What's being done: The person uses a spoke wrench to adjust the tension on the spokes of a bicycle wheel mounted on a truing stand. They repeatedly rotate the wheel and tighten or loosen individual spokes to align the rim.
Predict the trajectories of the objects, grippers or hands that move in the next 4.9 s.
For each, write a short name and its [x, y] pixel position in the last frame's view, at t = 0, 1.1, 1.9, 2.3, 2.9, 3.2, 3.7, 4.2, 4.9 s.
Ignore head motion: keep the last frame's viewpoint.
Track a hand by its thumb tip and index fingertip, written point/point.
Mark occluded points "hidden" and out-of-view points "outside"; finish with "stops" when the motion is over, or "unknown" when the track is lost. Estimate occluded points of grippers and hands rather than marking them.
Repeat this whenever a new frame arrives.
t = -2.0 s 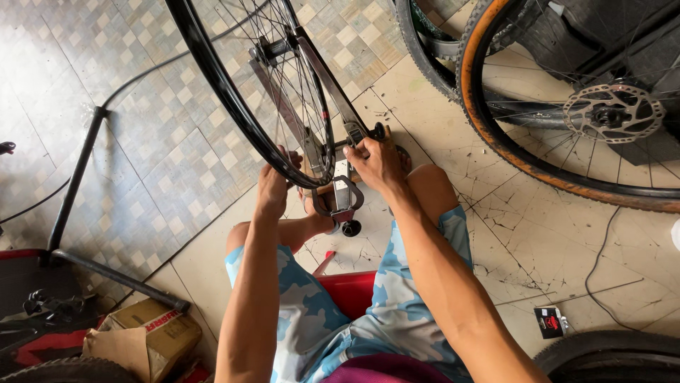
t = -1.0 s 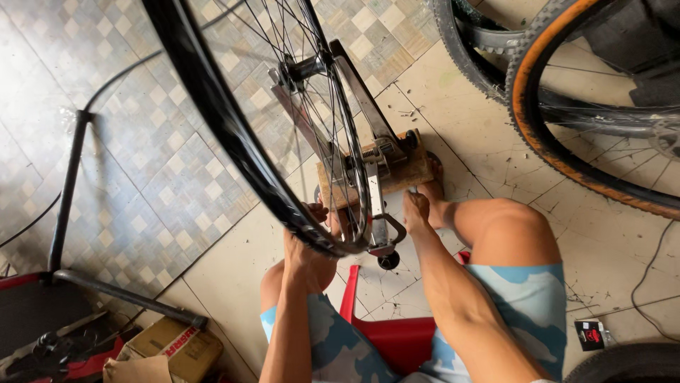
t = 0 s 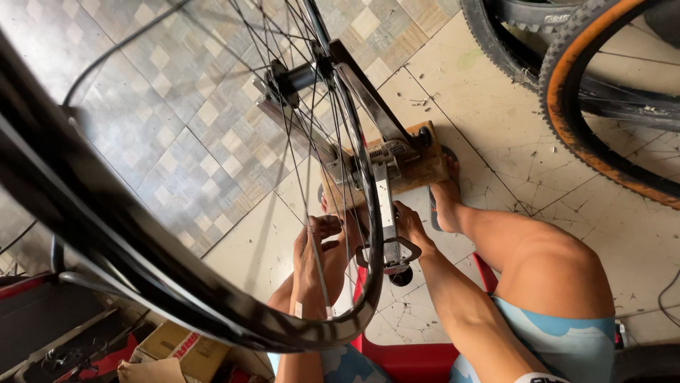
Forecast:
black spoked bicycle wheel without tire: [297, 78] [260, 71] [250, 84] [245, 134] [249, 82] [245, 69] [250, 65] [246, 66] [239, 168]
left hand: [309, 220]/[335, 223] [293, 206]/[316, 190] [301, 227]/[322, 215] [231, 246]/[274, 212] [270, 220]/[293, 206] [292, 217]/[308, 206] [295, 218]/[310, 207] [297, 219]/[312, 207] [156, 256]/[226, 219]
right hand: [385, 219]/[387, 208] [373, 221]/[375, 207] [378, 226]/[378, 210] [377, 229]/[376, 212] [380, 226]/[372, 206] [380, 217]/[370, 201] [375, 219]/[372, 194] [368, 219]/[374, 203] [364, 224]/[372, 214]

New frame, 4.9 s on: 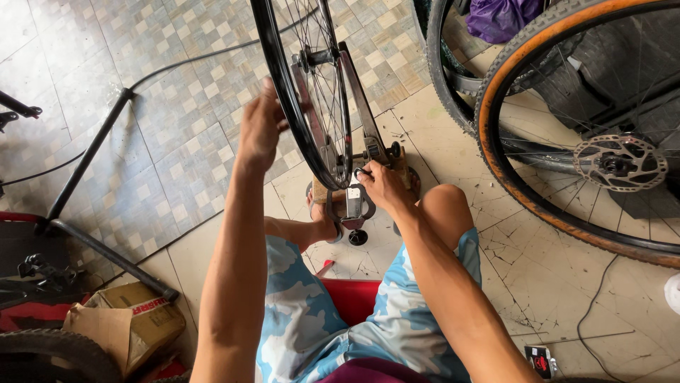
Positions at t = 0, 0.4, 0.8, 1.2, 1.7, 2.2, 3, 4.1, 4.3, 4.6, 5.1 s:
left hand: [265, 83]/[294, 96] [267, 105]/[290, 113] [307, 147]/[318, 154] [307, 151]/[319, 158] [308, 153]/[321, 160] [311, 155]/[322, 161] [310, 155]/[322, 161] [315, 132]/[320, 135] [320, 150]/[323, 160] [315, 151]/[320, 152] [318, 157]/[323, 153]

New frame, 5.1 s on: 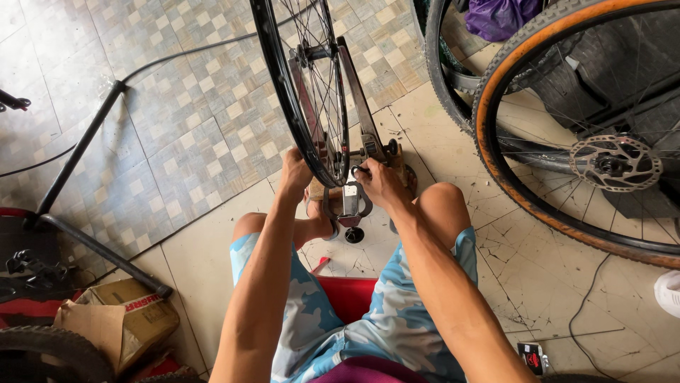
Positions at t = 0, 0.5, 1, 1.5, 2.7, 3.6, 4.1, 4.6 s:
black spoked bicycle wheel without tire: [314, 52] [313, 53] [317, 53] [316, 53] [322, 65] stops
small black spoke wrench: [357, 171] [357, 173] [358, 174] [356, 172] [345, 173] [342, 174] [353, 177] [344, 178]
left hand: [317, 152]/[322, 148] [321, 149]/[331, 147] [326, 145]/[327, 139] [324, 151]/[327, 143] [337, 162]/[341, 161] [336, 169]/[346, 175] [351, 160]/[344, 172] [334, 160]/[334, 167]
right hand: [357, 172]/[363, 168] [356, 172]/[363, 168] [357, 172]/[362, 173] [355, 173]/[360, 173] [339, 176]/[348, 176] [338, 178]/[345, 173] [348, 182]/[348, 178] [347, 177]/[344, 178]

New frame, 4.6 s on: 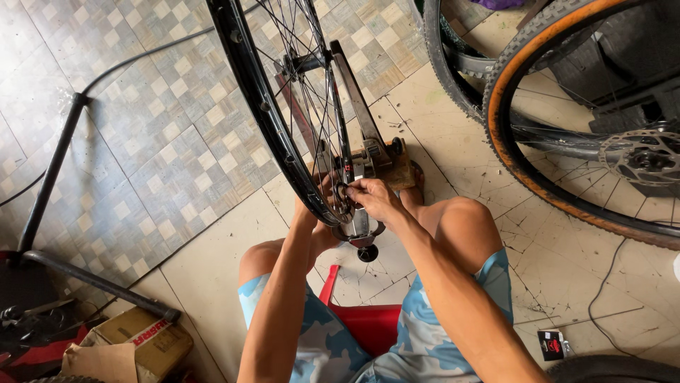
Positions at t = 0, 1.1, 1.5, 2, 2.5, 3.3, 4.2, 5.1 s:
left hand: [332, 174]/[332, 178] [337, 183]/[342, 186] [344, 181]/[342, 192] [339, 171]/[339, 172] [336, 173]/[335, 171] [339, 185]/[346, 186] [330, 169]/[330, 182] [342, 172]/[337, 175]

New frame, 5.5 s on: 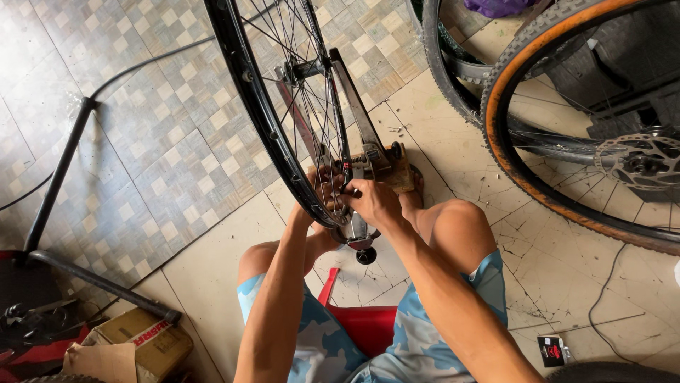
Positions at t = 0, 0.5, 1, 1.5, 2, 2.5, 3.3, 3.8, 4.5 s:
small black spoke wrench: [348, 193] [345, 195] [341, 197] [341, 194] [356, 185] [349, 188] [352, 189] [347, 175] [352, 188]
left hand: [337, 183]/[335, 174] [338, 181]/[338, 180] [337, 178]/[331, 173] [338, 171]/[338, 168] [337, 173]/[338, 171] [324, 171]/[332, 172] [345, 183]/[334, 193] [331, 181]/[332, 184] [337, 179]/[333, 180]
right hand: [340, 198]/[348, 194] [339, 205]/[357, 189] [338, 200]/[338, 199] [342, 194]/[340, 195] [346, 188]/[358, 194] [343, 190]/[349, 191] [348, 191]/[347, 188] [347, 177]/[349, 177] [347, 193]/[351, 194]

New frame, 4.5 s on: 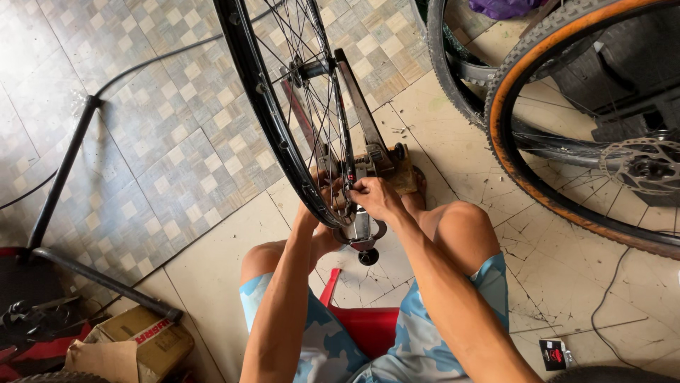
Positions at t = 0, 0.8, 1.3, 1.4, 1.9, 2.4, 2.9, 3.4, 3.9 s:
small black spoke wrench: [355, 188] [354, 190] [353, 183] [354, 183] [364, 179] [371, 192] stops
left hand: [340, 180]/[336, 181] [346, 184]/[340, 187] [349, 186]/[343, 182] [351, 188]/[344, 179] [344, 189]/[343, 188] [347, 183]/[347, 187] [348, 179]/[348, 181] [341, 174]/[346, 177] [340, 167]/[345, 168]
right hand: [350, 193]/[354, 195] [348, 194]/[346, 191] [351, 187]/[348, 187] [352, 186]/[348, 186] [362, 184]/[365, 180] [377, 196]/[380, 189] [376, 196]/[379, 188] [374, 198]/[376, 193] [374, 199]/[376, 195]

